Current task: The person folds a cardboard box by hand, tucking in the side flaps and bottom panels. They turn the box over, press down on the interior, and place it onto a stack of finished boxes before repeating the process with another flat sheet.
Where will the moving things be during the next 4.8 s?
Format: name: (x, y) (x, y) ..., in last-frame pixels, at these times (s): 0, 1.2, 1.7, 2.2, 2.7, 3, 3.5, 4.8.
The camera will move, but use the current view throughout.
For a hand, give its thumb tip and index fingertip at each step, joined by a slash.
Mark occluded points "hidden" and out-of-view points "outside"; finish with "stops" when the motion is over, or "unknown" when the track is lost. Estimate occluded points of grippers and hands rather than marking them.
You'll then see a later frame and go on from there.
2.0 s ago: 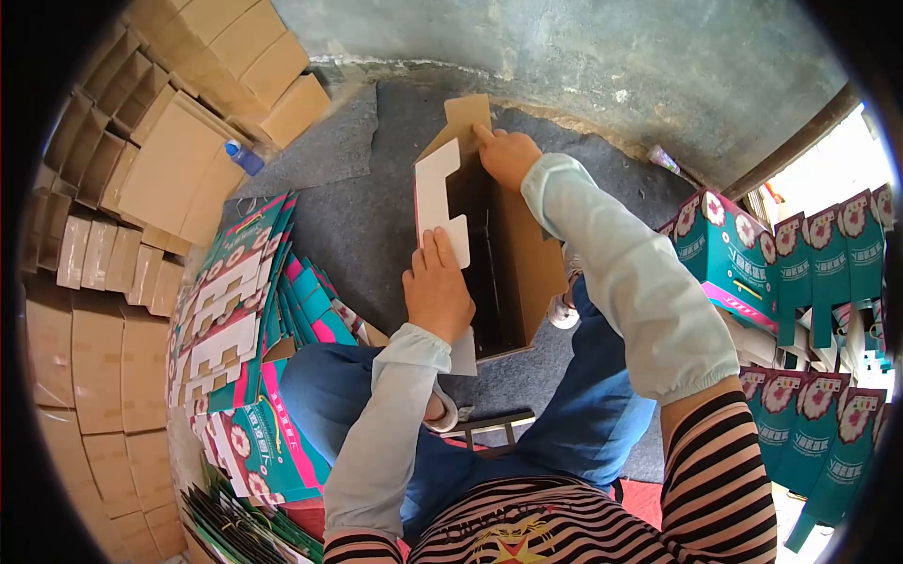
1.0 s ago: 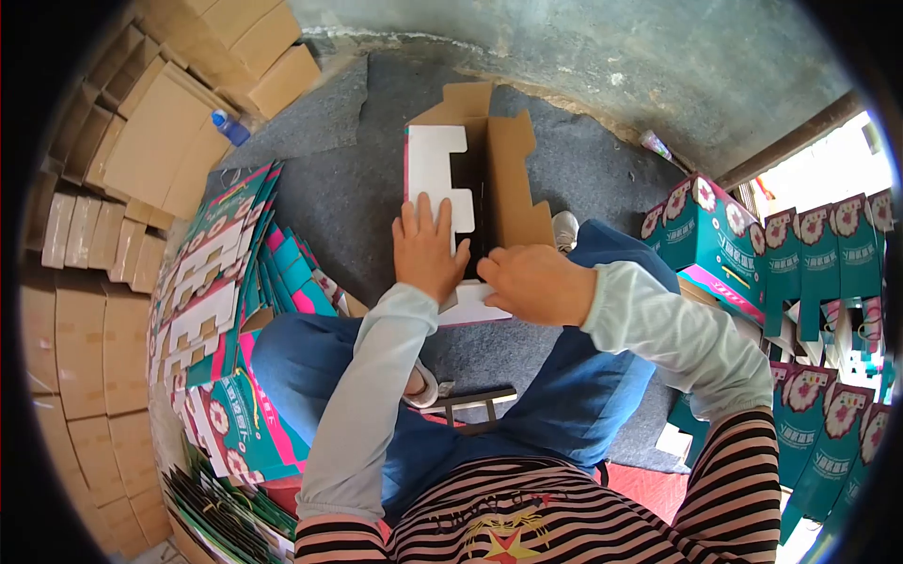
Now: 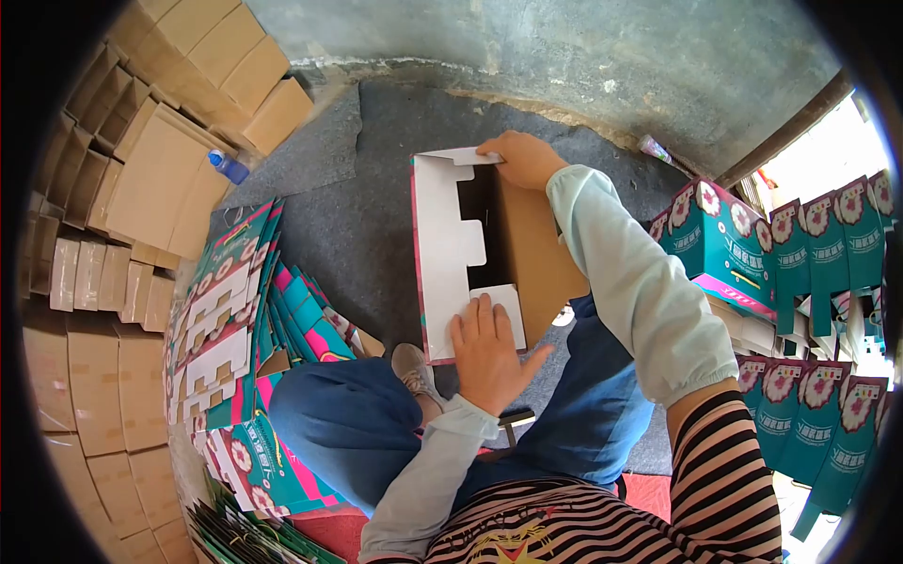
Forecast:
teal and pink cardboard gift box: (487, 251) (461, 256) (464, 256) (467, 258) (464, 259) (420, 166) (468, 272) (465, 269)
left hand: (528, 342)/(505, 306) (436, 313)/(404, 290) (469, 325)/(443, 293) (423, 318)/(378, 297) (353, 302)/(388, 290) (315, 317)/(324, 285) (356, 324)/(368, 308) (406, 286)/(388, 278)
right hand: (501, 164)/(481, 146) (522, 214)/(529, 180) (521, 276)/(492, 238) (519, 207)/(526, 189) (542, 145)/(529, 179) (589, 120)/(550, 146) (552, 231)/(535, 228) (529, 232)/(523, 210)

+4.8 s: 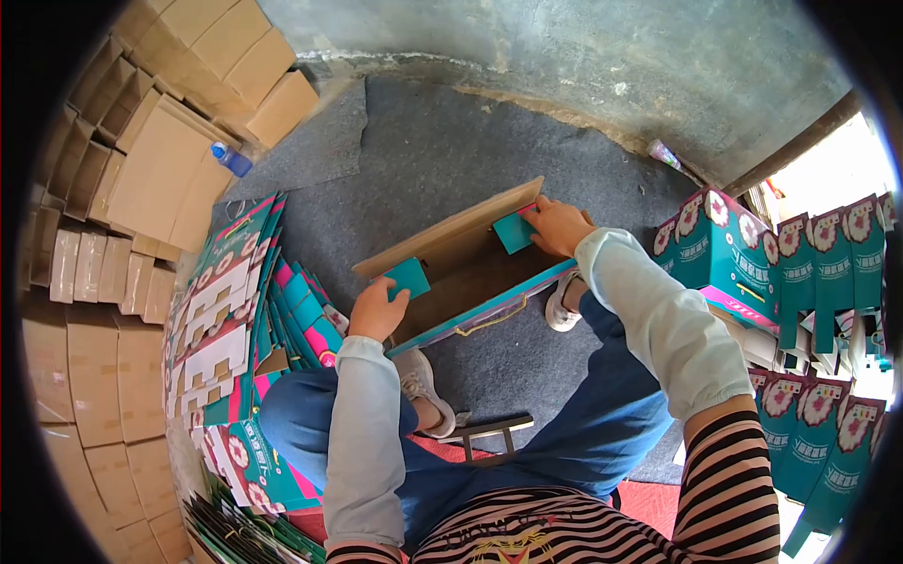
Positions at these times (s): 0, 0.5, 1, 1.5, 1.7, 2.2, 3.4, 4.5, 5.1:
left hand: (407, 291)/(390, 281) (401, 305)/(382, 291) (407, 314)/(391, 305) (403, 306)/(389, 301) (402, 305)/(391, 301) (396, 307)/(394, 302) (389, 312)/(369, 300) (426, 333)/(410, 297) (414, 316)/(392, 308)
right hand: (535, 238)/(530, 215) (408, 260)/(416, 267) (408, 259)/(413, 263) (429, 263)/(438, 261) (497, 236)/(499, 234) (536, 219)/(538, 219) (543, 247)/(519, 210) (517, 255)/(498, 213) (516, 255)/(496, 212)

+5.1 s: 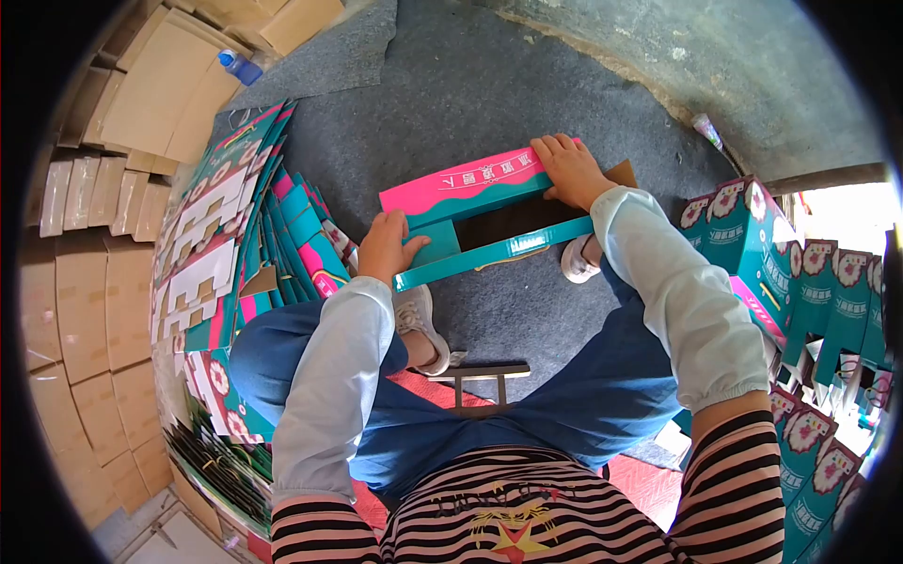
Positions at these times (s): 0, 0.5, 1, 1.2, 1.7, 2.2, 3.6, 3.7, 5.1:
teal and pink cardboard gift box: (491, 216) (500, 211) (495, 213) (491, 210) (491, 216) (492, 213) (788, 233) (782, 247) (761, 228)
left hand: (425, 242)/(401, 230) (426, 235)/(402, 229) (447, 258)/(401, 220) (447, 256)/(403, 219) (430, 241)/(405, 224) (427, 239)/(402, 228) (752, 276)/(765, 213) (744, 289)/(762, 231) (227, 274)/(219, 274)
right hand: (549, 192)/(535, 142) (580, 173)/(581, 133) (593, 190)/(608, 154) (586, 207)/(598, 163) (569, 209)/(577, 185) (566, 207)/(575, 183) (806, 328)/(817, 326) (794, 339)/(804, 336) (594, 296)/(571, 270)

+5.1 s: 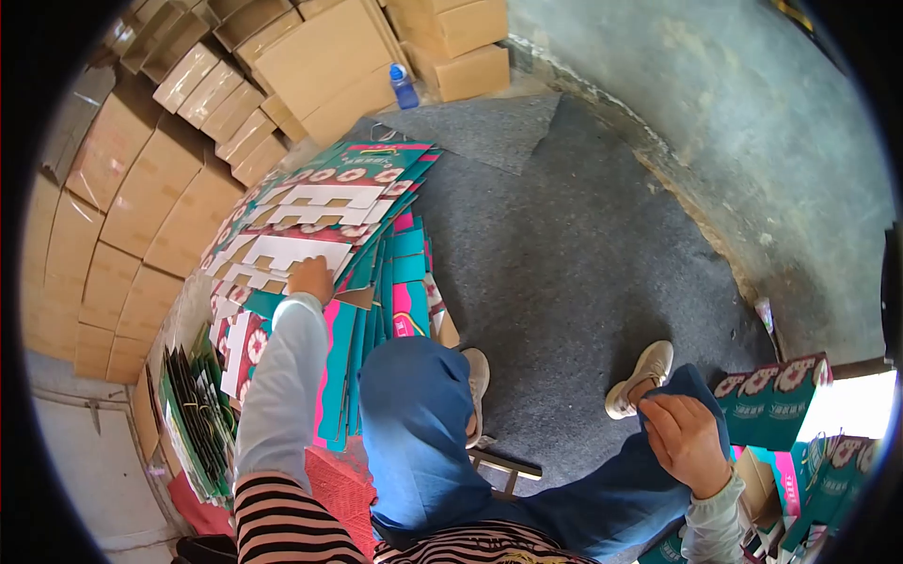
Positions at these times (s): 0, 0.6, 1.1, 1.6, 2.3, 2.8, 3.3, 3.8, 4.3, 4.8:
teal and pink cardboard gift box: (339, 179) (343, 182) (338, 182) (339, 182) (402, 210) (556, 283) (540, 318) (593, 336) (600, 301) (605, 301)
left hand: (333, 271)/(324, 266) (374, 205)/(351, 206) (368, 207)/(367, 207) (362, 205)/(361, 208) (409, 280)/(409, 266) (501, 279)/(472, 242) (531, 326)/(522, 277) (590, 352)/(602, 321) (452, 230)/(408, 205) (545, 324)/(560, 259)
right hand: (654, 428)/(649, 406) (632, 395)/(627, 371) (620, 382)/(613, 360) (624, 385)/(617, 363) (496, 301)/(474, 234) (606, 368)/(605, 358) (600, 489)/(601, 427) (620, 334)/(615, 305) (648, 296)/(651, 288) (665, 292)/(656, 298)

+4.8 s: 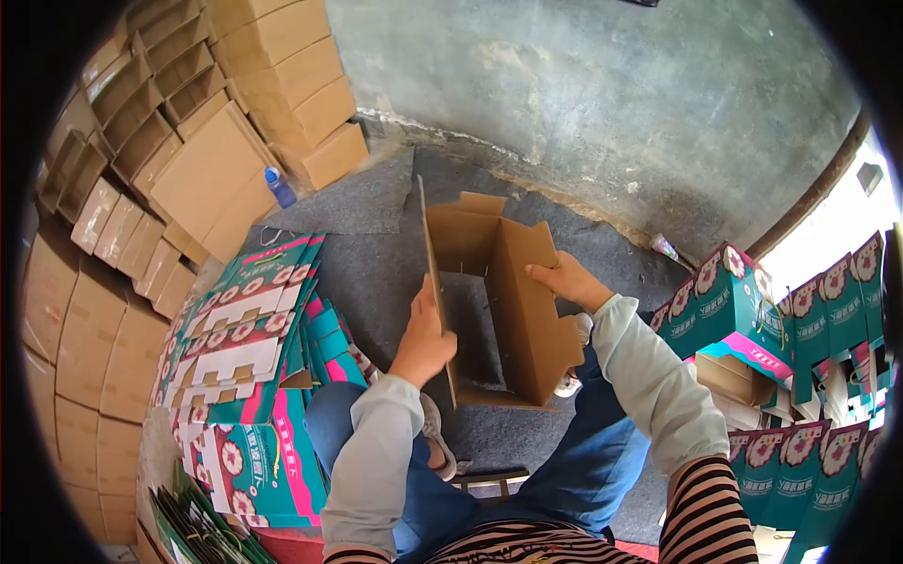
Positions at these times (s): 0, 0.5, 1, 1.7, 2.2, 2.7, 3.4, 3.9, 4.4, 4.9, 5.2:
teal and pink cardboard gift box: (497, 300) (486, 295) (498, 285) (504, 293) (511, 280) (519, 286) (514, 301) (502, 319) (495, 317) stops
left hand: (444, 332)/(434, 278) (459, 338)/(448, 284) (468, 335)/(461, 279) (478, 327)/(476, 271) (490, 318)/(482, 288) (501, 342)/(486, 304) (527, 371)/(522, 342) (486, 391)/(484, 370) (499, 376)/(478, 340) (501, 378)/(482, 346) (503, 379)/(485, 349)
right hand: (528, 266)/(527, 275) (516, 240)/(524, 225) (511, 224)/(510, 215) (517, 418)/(511, 401) (516, 352)/(515, 331) (532, 217)/(547, 205) (533, 255)/(544, 234) (570, 277)/(575, 286) (559, 322)/(544, 273) (552, 331)/(535, 300) (552, 334)/(534, 304)

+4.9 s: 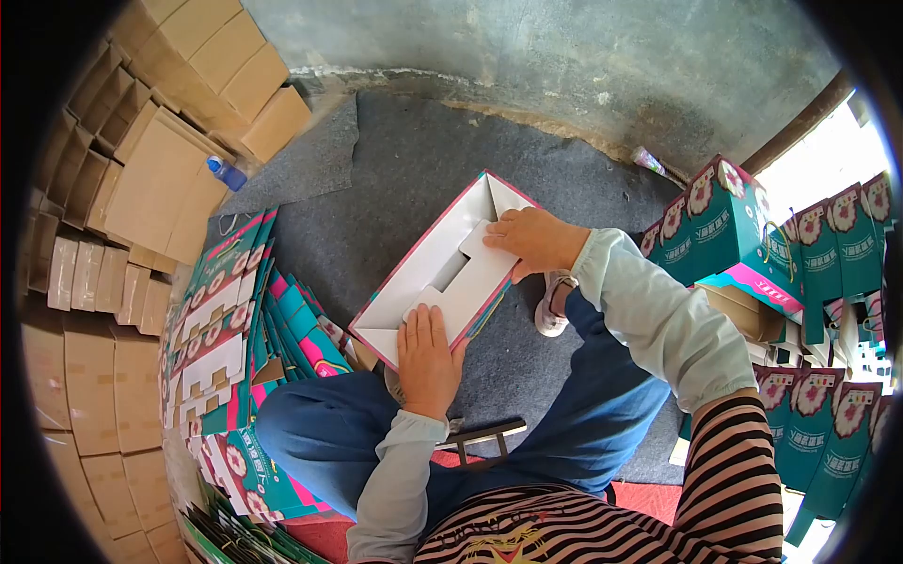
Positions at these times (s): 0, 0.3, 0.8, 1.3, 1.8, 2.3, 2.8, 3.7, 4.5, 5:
teal and pink cardboard gift box: (444, 275) (443, 275) (448, 278) (407, 226) (470, 317) (452, 303) (457, 288) (456, 287) (447, 290) (447, 291)
left hand: (463, 341)/(435, 309) (465, 342)/(438, 311) (345, 323)/(384, 316) (326, 341)/(339, 319) (362, 350)/(378, 337) (345, 321)/(367, 311) (380, 297)/(371, 302) (396, 310)/(379, 305) (375, 314)/(369, 305) (393, 318)/(365, 303)
right hand: (517, 277)/(492, 243) (518, 280)/(492, 248) (515, 170)/(512, 197) (551, 160)/(533, 179) (529, 218)/(517, 237) (507, 233)/(513, 222) (510, 249)/(524, 234) (504, 259)/(495, 228) (496, 281)/(481, 235) (495, 279)/(483, 238)

